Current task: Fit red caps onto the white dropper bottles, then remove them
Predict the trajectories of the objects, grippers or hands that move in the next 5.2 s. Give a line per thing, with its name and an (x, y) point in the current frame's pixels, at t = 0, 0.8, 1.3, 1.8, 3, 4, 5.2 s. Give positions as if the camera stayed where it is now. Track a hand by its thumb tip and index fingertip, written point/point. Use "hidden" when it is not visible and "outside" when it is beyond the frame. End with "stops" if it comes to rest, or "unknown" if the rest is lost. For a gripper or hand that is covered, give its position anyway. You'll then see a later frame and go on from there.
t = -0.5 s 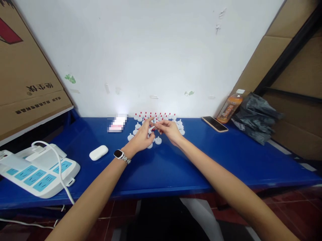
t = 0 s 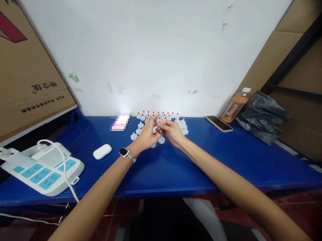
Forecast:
white dropper top: (155, 130) (157, 115) (160, 116) (160, 118) hidden hidden hidden
white dropper top: hidden hidden hidden hidden (143, 126) (150, 128) (155, 127)
small red cap: hidden hidden hidden hidden hidden (159, 131) (158, 124)
left hand: (158, 132)/(160, 116) (151, 124)/(153, 126) (158, 122)/(156, 127) (159, 128)/(159, 130) (149, 126)/(149, 127) (156, 130)/(154, 130) (158, 131)/(157, 128)
right hand: (158, 124)/(159, 127) (159, 112)/(158, 113) (163, 113)/(161, 114) (162, 115)/(161, 116) (152, 132)/(151, 134) (161, 132)/(160, 132) (158, 124)/(161, 125)

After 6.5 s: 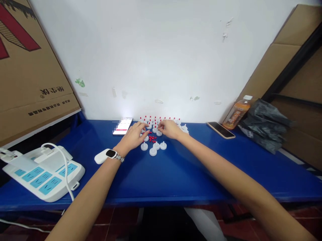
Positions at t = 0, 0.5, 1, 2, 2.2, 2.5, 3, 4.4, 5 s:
white dropper top: (144, 146) (144, 146) (145, 141) (147, 133) (146, 133) (151, 133) (157, 135) (160, 120) (157, 115)
small red cap: hidden hidden hidden hidden hidden (157, 133) (161, 131) (164, 118) (161, 113)
left hand: (150, 131)/(150, 128) (151, 133)/(148, 135) (156, 145)/(153, 145) (153, 135)/(151, 133) (152, 136)/(151, 134) (156, 137)/(155, 134) (162, 139)/(161, 139) (143, 115)/(144, 117) (142, 120)/(145, 122)
right hand: (160, 129)/(159, 130) (161, 130)/(161, 131) (163, 142)/(163, 143) (156, 140)/(156, 141) (156, 142)/(155, 142) (160, 138)/(159, 137) (161, 131)/(163, 131) (163, 116)/(166, 119) (159, 111)/(163, 113)

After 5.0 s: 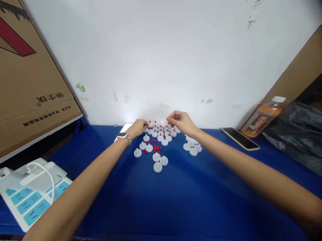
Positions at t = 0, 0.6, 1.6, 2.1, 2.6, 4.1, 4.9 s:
white dropper top: (164, 123) (170, 120) (174, 121) (174, 122) (173, 123) (159, 120) (157, 122)
small red cap: (168, 120) (174, 118) (179, 119) (179, 119) (176, 120) (161, 116) (159, 118)
left hand: (146, 127)/(149, 128) (153, 131)/(153, 129) (153, 127)/(154, 127) (153, 127)/(154, 128) (143, 127)/(146, 127) (152, 122)/(150, 122) (150, 122)/(149, 122)
right hand: (165, 119)/(170, 120) (171, 116)/(176, 118) (176, 118)/(180, 119) (176, 119)/(180, 120) (174, 119)/(177, 120) (162, 117)/(162, 118) (161, 119)/(160, 119)

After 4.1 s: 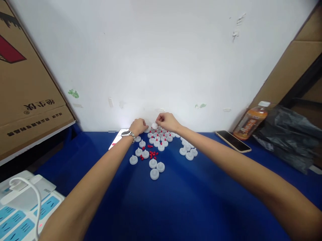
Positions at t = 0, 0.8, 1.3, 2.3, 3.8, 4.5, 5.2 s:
white dropper top: (154, 125) (153, 128) (142, 127) (145, 131) hidden hidden hidden
small red cap: (156, 121) (155, 124) (142, 123) (144, 128) hidden hidden hidden
white dropper top: (160, 167) (160, 167) (160, 167) (160, 167) (160, 167) (163, 156) (162, 151)
left hand: (148, 127)/(146, 127) (146, 128)/(145, 128) (136, 131)/(136, 132) (139, 136)/(140, 136) (164, 158)/(162, 160) (168, 162)/(168, 157) (165, 158)/(166, 151)
right hand: (158, 123)/(157, 124) (157, 124)/(155, 125) (144, 123)/(143, 123) (154, 132)/(155, 134) (165, 166)/(163, 162) (167, 161)/(165, 161) (170, 158)/(167, 158)

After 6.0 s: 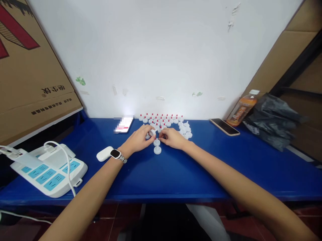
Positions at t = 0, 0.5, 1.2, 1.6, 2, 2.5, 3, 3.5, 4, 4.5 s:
white dropper top: (152, 133) (153, 133) (156, 134) (159, 136) (160, 134) (161, 133) (159, 130) (145, 121) hidden hidden
small red cap: hidden hidden (166, 131) (164, 133) (165, 132) (165, 132) (163, 127) (145, 116) hidden hidden
left hand: (155, 136)/(156, 132) (156, 137)/(157, 133) (158, 137)/(159, 133) (162, 140)/(164, 134) (163, 139)/(163, 133) (163, 138)/(165, 131) (162, 136)/(163, 124) (138, 125)/(137, 127) (145, 129)/(143, 131) (151, 134)/(150, 134)
right hand: (160, 139)/(160, 139) (164, 139)/(162, 138) (165, 132)/(166, 130) (164, 129)/(165, 131) (166, 129)/(167, 131) (165, 129)/(167, 133) (164, 127)/(167, 130) (147, 117)/(146, 118) (145, 121)/(146, 121) (157, 140)/(156, 141)

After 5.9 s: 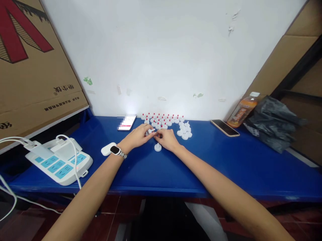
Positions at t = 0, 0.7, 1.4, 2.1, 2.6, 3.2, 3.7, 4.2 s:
white dropper top: (151, 131) (155, 133) (157, 132) (156, 132) (152, 129) (175, 123) (170, 125) hidden
small red cap: (156, 133) (159, 131) (161, 130) (160, 130) (169, 124) (177, 119) (171, 121) hidden
left hand: (155, 133)/(154, 132) (159, 135)/(156, 135) (160, 134)/(158, 134) (160, 131)/(159, 132) (153, 119)/(155, 124) (160, 126)/(160, 127) (164, 149)/(157, 146) (163, 148)/(162, 141)
right hand: (155, 136)/(156, 138) (159, 127)/(159, 130) (160, 126)/(162, 129) (157, 130)/(162, 133) (152, 124)/(155, 128) (176, 120)/(177, 122) (170, 125)/(167, 121) (163, 145)/(161, 142)

